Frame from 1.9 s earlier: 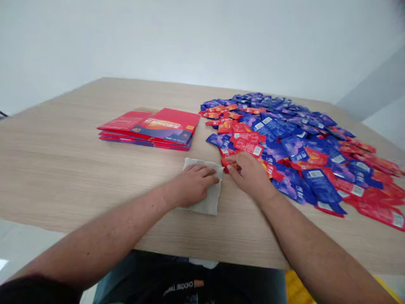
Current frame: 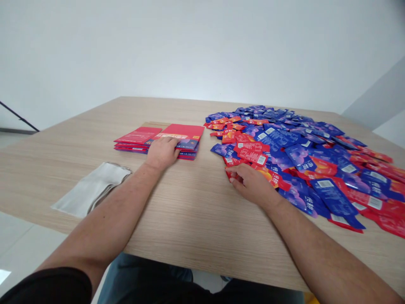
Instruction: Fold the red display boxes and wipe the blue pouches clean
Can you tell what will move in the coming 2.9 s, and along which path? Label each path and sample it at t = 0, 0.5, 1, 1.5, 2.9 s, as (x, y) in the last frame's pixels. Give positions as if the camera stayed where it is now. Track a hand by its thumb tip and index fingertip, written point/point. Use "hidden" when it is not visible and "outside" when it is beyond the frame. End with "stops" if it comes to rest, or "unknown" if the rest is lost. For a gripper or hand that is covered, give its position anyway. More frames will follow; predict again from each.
red cardboard display box: (163, 134) (171, 120) (208, 149) (242, 170) (239, 203)
left hand: (178, 149)/(179, 142) (167, 141)/(173, 126) (206, 179)/(226, 172) (203, 245)/(215, 212) (205, 228)/(197, 206)
right hand: (233, 179)/(226, 172) (225, 188)/(221, 186) (272, 155)/(239, 155) (295, 205)/(293, 178) (338, 245)/(322, 226)

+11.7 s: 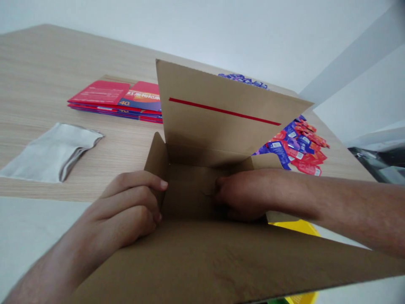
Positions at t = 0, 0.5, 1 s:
left hand: (162, 239)/(154, 236) (164, 229)/(154, 237) (160, 224)/(153, 237)

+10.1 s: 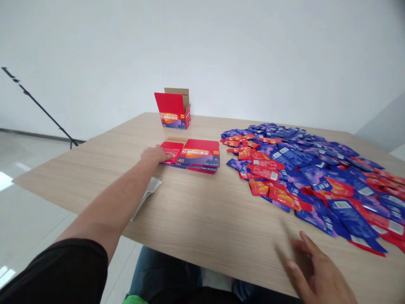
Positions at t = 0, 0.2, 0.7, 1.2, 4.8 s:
red cardboard display box: (173, 111) (173, 111) (173, 111) (173, 111) (251, 212)
red cardboard display box: (187, 152) (190, 151) (188, 152) (186, 153) (253, 228)
right hand: (289, 258)/(299, 231) (289, 259)/(300, 232) (288, 258)/(299, 231) (289, 258)/(298, 233) (317, 211)/(304, 211)

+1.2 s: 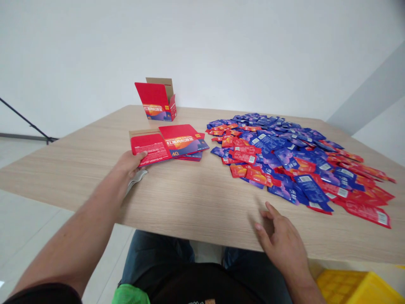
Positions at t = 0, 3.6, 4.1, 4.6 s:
red cardboard display box: (157, 101) (231, 193) (235, 200) (239, 208)
red cardboard display box: (169, 143) (222, 199) (230, 205) (236, 209)
left hand: (148, 153)/(147, 154) (178, 215)/(190, 218) unknown
right hand: (256, 223)/(266, 203) (271, 179)/(265, 182) unknown

